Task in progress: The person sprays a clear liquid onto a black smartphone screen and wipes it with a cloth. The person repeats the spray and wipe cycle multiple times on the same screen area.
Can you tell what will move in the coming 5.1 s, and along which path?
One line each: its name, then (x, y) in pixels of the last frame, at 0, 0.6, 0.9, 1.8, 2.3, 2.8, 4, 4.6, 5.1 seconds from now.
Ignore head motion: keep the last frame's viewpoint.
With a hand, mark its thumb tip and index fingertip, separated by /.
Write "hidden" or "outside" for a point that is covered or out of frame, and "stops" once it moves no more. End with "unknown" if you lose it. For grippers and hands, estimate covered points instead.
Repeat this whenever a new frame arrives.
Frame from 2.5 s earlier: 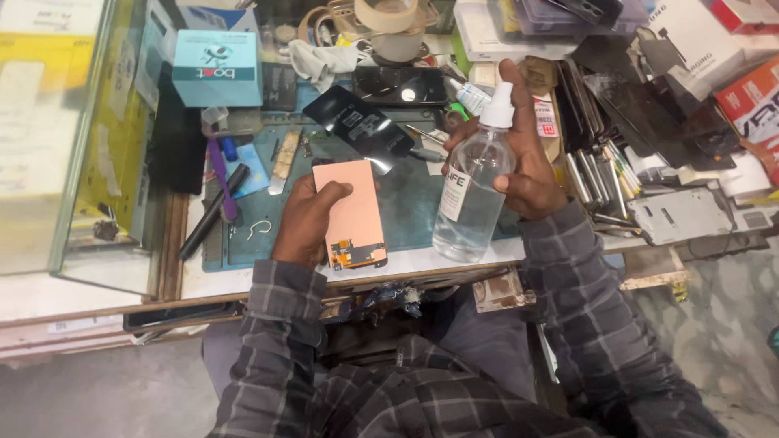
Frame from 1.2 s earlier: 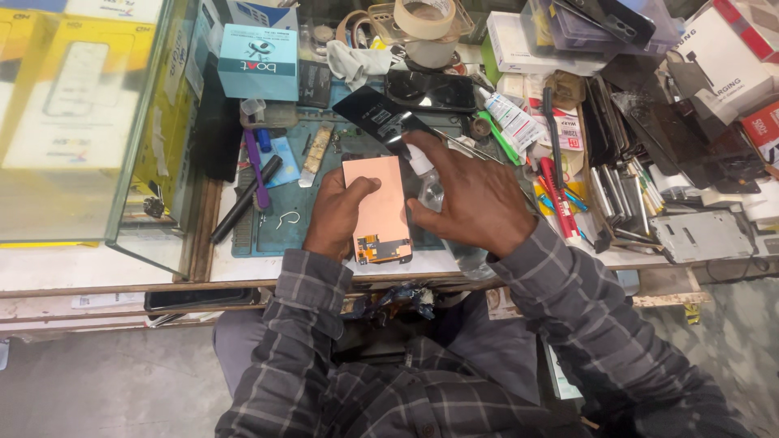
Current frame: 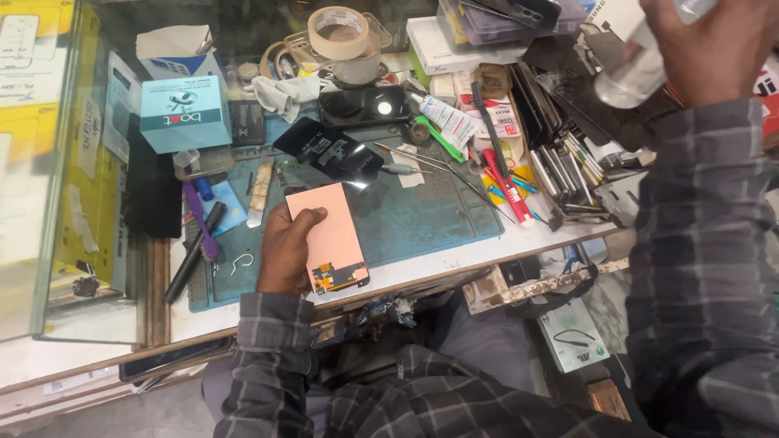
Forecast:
black printed plastic film: (327, 152) (327, 152) (346, 145) (376, 159) (376, 162) (372, 166) (364, 165) (387, 146) (396, 146)
left hand: (319, 213)/(325, 207) (329, 205)/(333, 204) (333, 206)/(338, 208) (339, 207)/(343, 211) (337, 204)/(341, 206) (334, 202)/(341, 204) (327, 197)/(332, 202) (342, 204)/(346, 209) (340, 204)/(345, 209)

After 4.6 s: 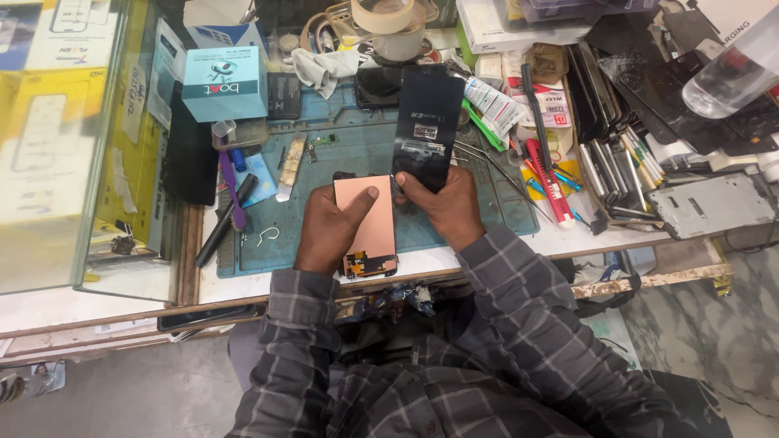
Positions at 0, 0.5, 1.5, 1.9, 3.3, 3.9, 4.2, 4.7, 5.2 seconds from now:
black printed plastic film: (427, 130) (437, 131) stops

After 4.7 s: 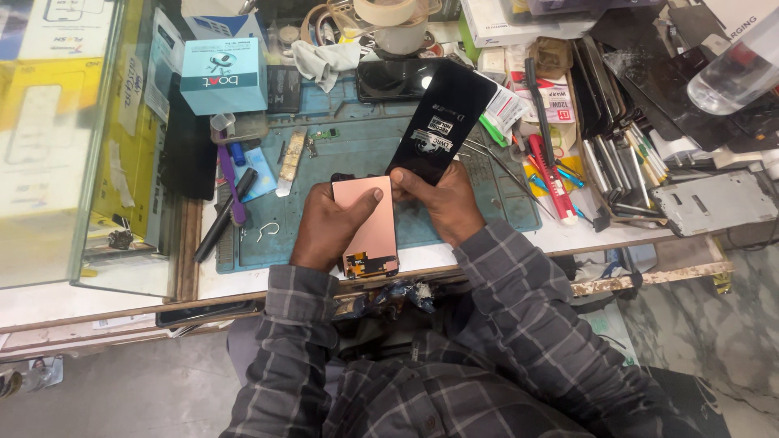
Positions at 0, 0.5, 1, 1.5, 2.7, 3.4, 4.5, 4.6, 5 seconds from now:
copper-backed phone display panel: (365, 226) (365, 227) (365, 229) (365, 226) (368, 226) (368, 213) (359, 171) stops
black printed plastic film: (442, 124) (442, 126) (439, 122) (449, 131) (442, 129) (431, 96) (415, 69) (421, 67) (421, 62)
left hand: (379, 194)/(381, 199) (377, 193)/(380, 197) (380, 196)/(382, 201) (376, 191)/(377, 197) (378, 191)/(380, 195) (379, 176)/(381, 178) (365, 132)/(367, 137) (365, 131)/(365, 134) (371, 132)/(372, 137)
right hand: (396, 174)/(397, 175) (399, 175)/(400, 175) (399, 176)/(399, 176) (402, 177)/(399, 178) (405, 174)/(406, 173) (404, 156)/(404, 155) (390, 120)/(387, 119) stops

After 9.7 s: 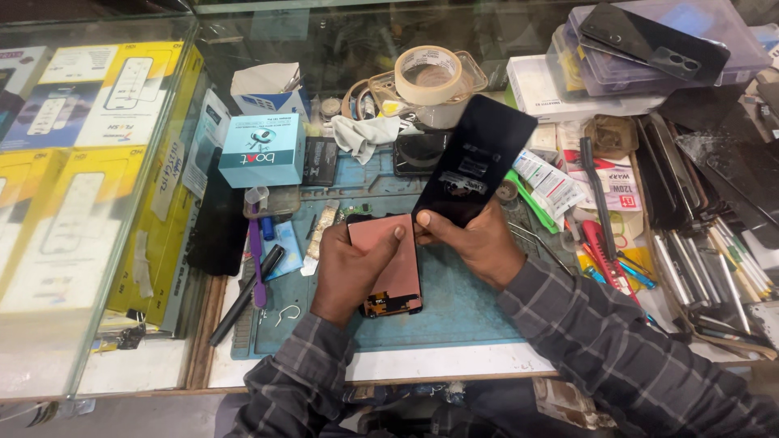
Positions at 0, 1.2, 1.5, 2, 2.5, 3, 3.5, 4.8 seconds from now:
black printed plastic film: (475, 163) (462, 168) (458, 170) (456, 175) (468, 153) (477, 167) (478, 168) (461, 152)

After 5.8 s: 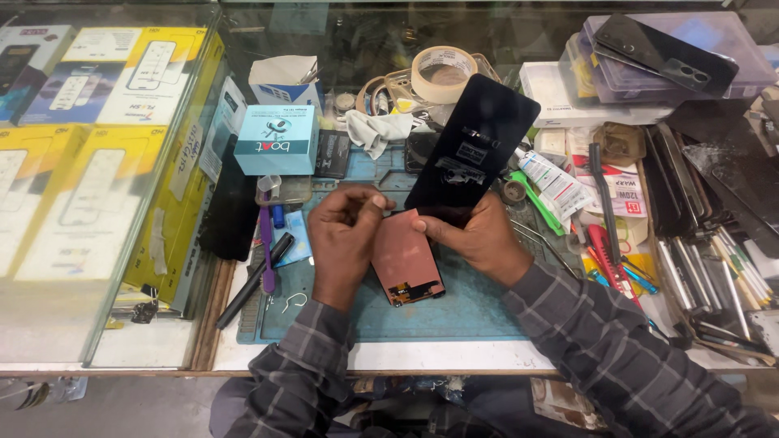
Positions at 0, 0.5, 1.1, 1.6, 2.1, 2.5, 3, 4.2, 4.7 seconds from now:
black printed plastic film: (472, 150) (471, 151) (476, 154) (489, 166) (495, 186) (492, 194) (485, 197) (481, 163) (478, 156)
left hand: (381, 199)/(383, 199) (357, 189)/(367, 206) (407, 220)/(414, 220) (408, 221)/(413, 223) (416, 228)/(422, 229) (415, 232)/(419, 234) (416, 231)/(421, 230) (406, 219)/(410, 223) (413, 226)/(418, 225)
right hand: (418, 224)/(418, 213) (423, 221)/(424, 208) (444, 196)/(435, 198) (434, 208)/(431, 208) (432, 210)/(431, 213) (433, 213)/(432, 214) (433, 212)/(430, 212) stops

